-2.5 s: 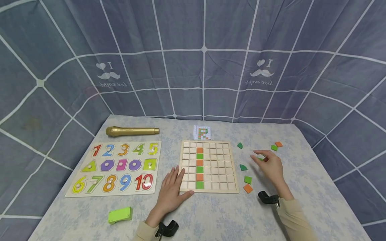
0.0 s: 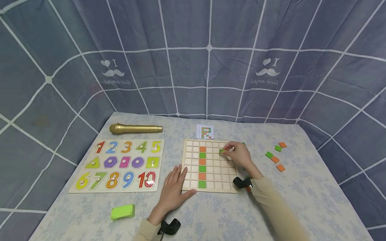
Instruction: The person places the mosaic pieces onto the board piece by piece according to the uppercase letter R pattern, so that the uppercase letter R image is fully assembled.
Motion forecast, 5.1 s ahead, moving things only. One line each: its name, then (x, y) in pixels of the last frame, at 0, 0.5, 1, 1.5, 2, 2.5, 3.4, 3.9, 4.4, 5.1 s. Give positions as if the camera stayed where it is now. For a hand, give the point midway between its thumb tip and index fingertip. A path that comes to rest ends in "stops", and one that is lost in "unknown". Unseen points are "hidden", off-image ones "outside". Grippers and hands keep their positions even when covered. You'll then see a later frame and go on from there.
light green square tile: (222, 152) (210, 149) stops
right hand: (221, 152) (208, 149) (208, 149) (207, 150) (209, 149) (230, 144) (273, 152) (278, 158) (278, 162) (280, 169)

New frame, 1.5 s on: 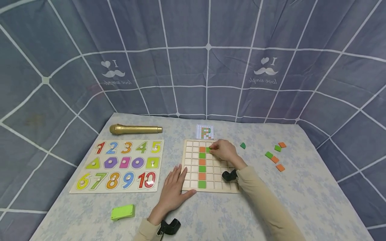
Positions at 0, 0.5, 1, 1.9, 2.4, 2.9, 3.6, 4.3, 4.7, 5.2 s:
orange square tile: (280, 167) (280, 167) (280, 167) (280, 167) (280, 167) (279, 167) (280, 168) (239, 153) (219, 150) (216, 150)
right hand: (207, 150) (209, 149) (229, 144) (272, 152) (277, 158) (278, 162) (279, 169) (237, 154) (218, 150) (214, 149)

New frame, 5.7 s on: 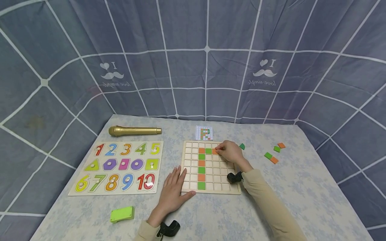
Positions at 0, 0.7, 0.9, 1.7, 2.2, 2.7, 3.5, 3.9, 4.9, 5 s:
dark green quarter-circle tile: (242, 146) (242, 146) (243, 146) (243, 145) (243, 145) (243, 144) (223, 150) stops
right hand: (214, 151) (216, 148) (221, 144) (238, 140) (240, 144) (240, 144) (221, 150) (219, 151) (226, 150) (230, 148)

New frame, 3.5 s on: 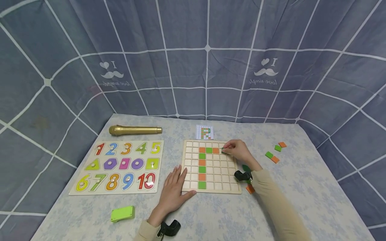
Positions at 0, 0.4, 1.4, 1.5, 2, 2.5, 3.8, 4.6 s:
light green square tile: (269, 155) (269, 155) (269, 155) (269, 155) (269, 155) (269, 155) (263, 154) (223, 157)
right hand: (221, 150) (219, 150) (226, 149) (231, 148) (254, 144) (265, 148) (261, 154) (224, 156)

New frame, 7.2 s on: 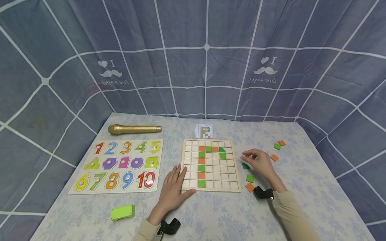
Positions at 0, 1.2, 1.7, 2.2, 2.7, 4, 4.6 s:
dark green quarter-circle tile: (245, 166) (245, 165) (245, 165) (230, 161) (223, 161) stops
right hand: (240, 157) (242, 166) (243, 168) (228, 160) (221, 160) (223, 160) (224, 162)

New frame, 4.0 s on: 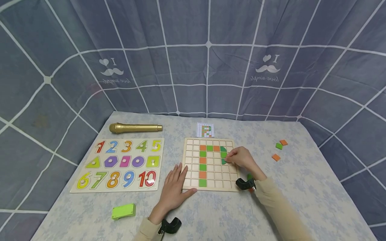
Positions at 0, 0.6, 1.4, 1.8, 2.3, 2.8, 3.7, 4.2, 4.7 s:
orange square tile: (276, 157) (276, 157) (276, 157) (276, 157) (275, 157) (275, 157) (272, 157) (235, 156) (218, 160)
right hand: (224, 160) (225, 161) (262, 146) (274, 149) (275, 154) (274, 157) (269, 158) (234, 158) (216, 160)

